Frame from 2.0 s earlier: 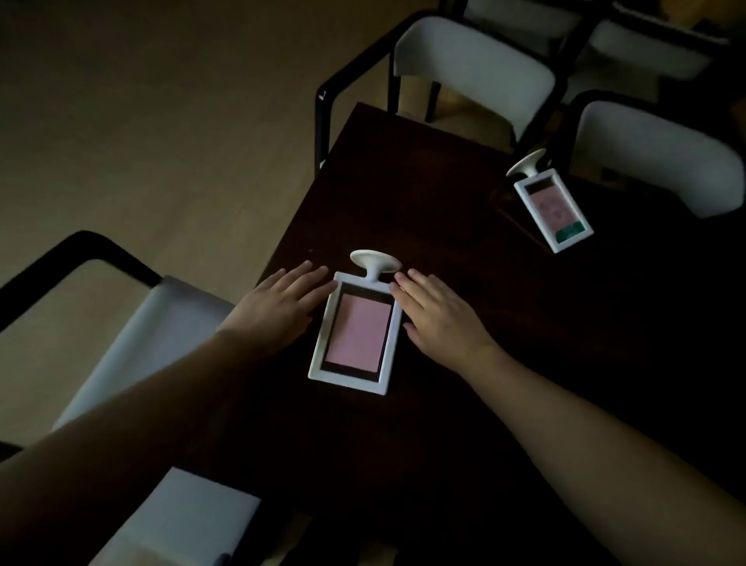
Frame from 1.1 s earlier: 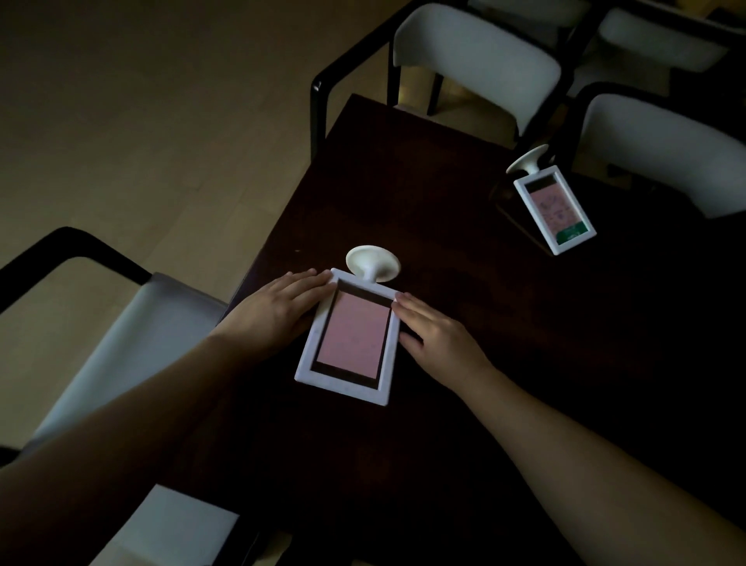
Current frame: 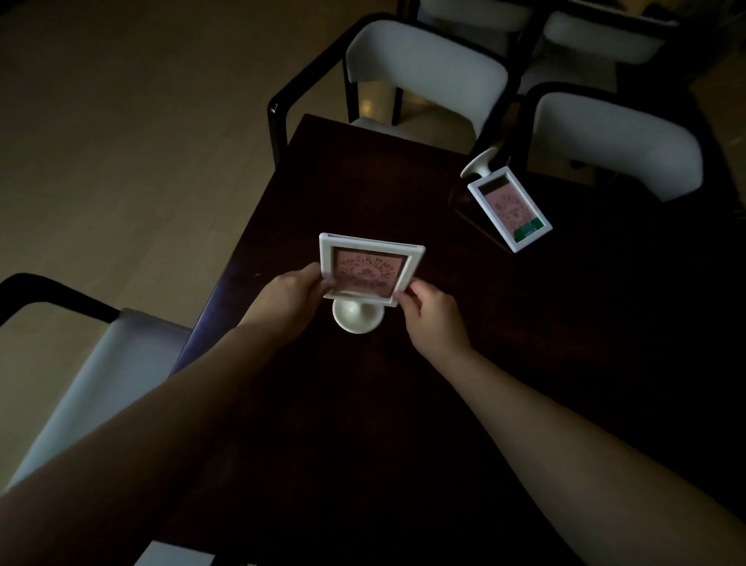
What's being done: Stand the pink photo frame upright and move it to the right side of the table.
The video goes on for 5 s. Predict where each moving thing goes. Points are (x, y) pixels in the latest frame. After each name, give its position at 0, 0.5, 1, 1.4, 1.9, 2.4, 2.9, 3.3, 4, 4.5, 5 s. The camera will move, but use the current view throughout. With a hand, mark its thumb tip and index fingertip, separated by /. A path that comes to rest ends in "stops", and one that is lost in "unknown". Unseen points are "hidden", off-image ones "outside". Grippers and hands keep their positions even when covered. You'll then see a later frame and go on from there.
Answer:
white photo frame with pink card: (367, 272) (368, 272) (370, 272) (377, 271) (424, 288) (510, 327) (599, 369) (653, 396) (726, 391) outside outside
left hand: (331, 280)/(326, 282) (336, 343)/(313, 292) (349, 361)/(346, 312) (352, 358)/(351, 311) (399, 377)/(400, 329) (484, 419)/(487, 367) (585, 469)/(585, 412) (649, 490)/(645, 433) (711, 475)/(720, 423) outside outside
right hand: (399, 293)/(396, 289) (400, 330)/(403, 306) (375, 362)/(367, 315) (373, 361)/(371, 317) (406, 369)/(418, 337) (490, 406)/(501, 373) (588, 456)/(597, 419) (637, 479)/(646, 440) (711, 467)/(713, 431) outside outside

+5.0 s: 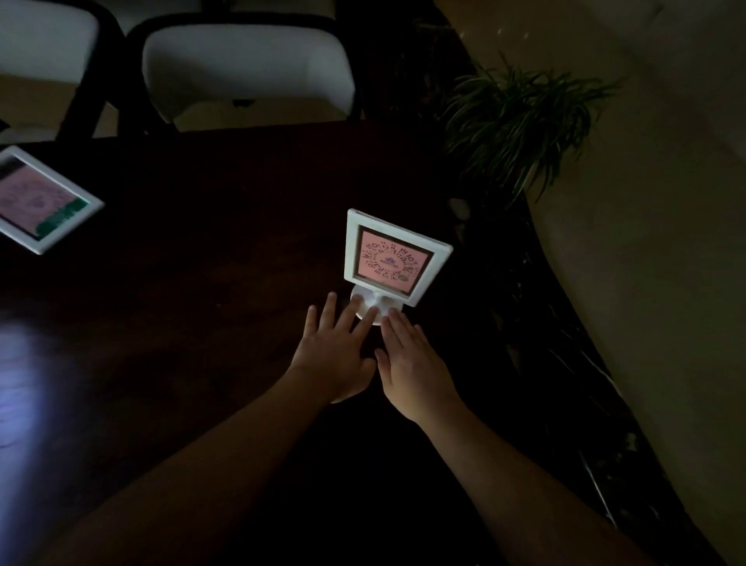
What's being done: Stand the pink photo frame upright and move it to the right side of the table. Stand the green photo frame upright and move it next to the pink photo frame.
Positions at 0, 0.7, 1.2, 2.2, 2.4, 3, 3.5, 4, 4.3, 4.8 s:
white photo frame with green-topped pink card: (33, 200) (33, 200) (33, 200) (33, 200) (27, 200) (24, 227) (34, 299) (73, 329) (65, 321) (67, 318)
left hand: (375, 353)/(374, 302) (302, 388)/(281, 326) (92, 402)/(53, 336) outside outside outside outside outside outside (18, 357)/(25, 292)
right hand: (378, 350)/(385, 318) (349, 367)/(353, 326) (189, 376)/(201, 312) outside/(31, 194) (4, 256)/(48, 182) (11, 278)/(31, 203) (44, 351)/(32, 268) (129, 317)/(15, 275) (90, 335)/(101, 274) (50, 367)/(93, 331)

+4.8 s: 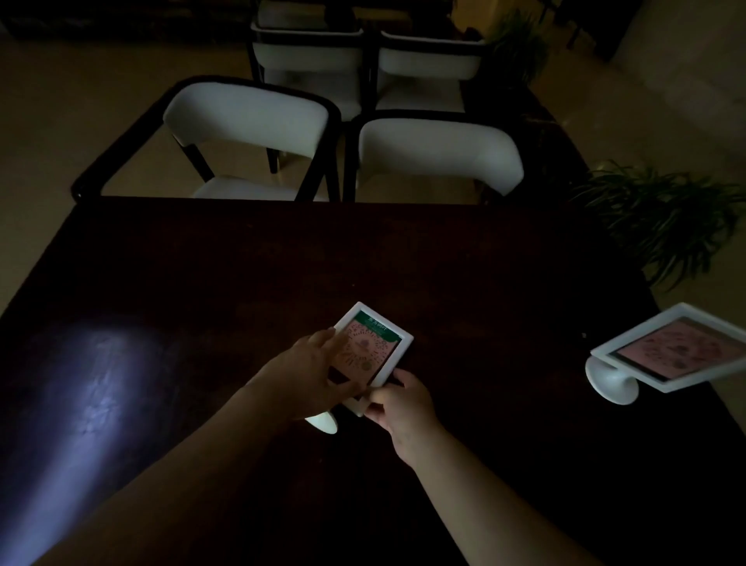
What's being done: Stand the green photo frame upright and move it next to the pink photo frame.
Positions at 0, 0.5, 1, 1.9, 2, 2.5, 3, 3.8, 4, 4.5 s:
white photo frame with green-topped pink card: (364, 352) (356, 317) (349, 300) (364, 324) (365, 324) (377, 326) (446, 336) (534, 338) (548, 337) (567, 335)
left hand: (364, 384)/(342, 326) (351, 383)/(334, 323) (343, 415)/(328, 354) (345, 424)/(327, 366) (341, 420)/(327, 367) (355, 424)/(349, 375) (427, 436)/(416, 385) (523, 435)/(506, 386) (538, 431)/(520, 383) (564, 431)/(543, 384)
right hand: (363, 395)/(379, 367) (373, 362)/(386, 323) (379, 339)/(389, 303) (355, 405)/(368, 369) (342, 412)/(355, 371) (353, 423)/(370, 378) (432, 429)/(434, 386) (532, 422)/(521, 385) (546, 420)/(534, 383) (575, 421)/(559, 382)

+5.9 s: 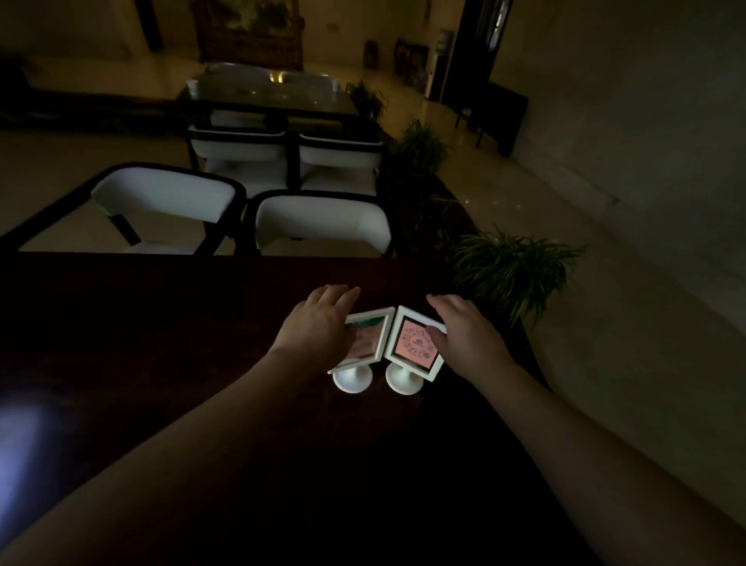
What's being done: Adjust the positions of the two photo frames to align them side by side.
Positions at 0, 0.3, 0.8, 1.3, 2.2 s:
left hand: (358, 326)/(357, 282) (372, 315)/(374, 280) (369, 334)/(378, 298) (363, 324)/(380, 304) (363, 322)/(382, 306)
right hand: (430, 325)/(432, 291) (433, 314)/(428, 286) (428, 319)/(420, 314) stops

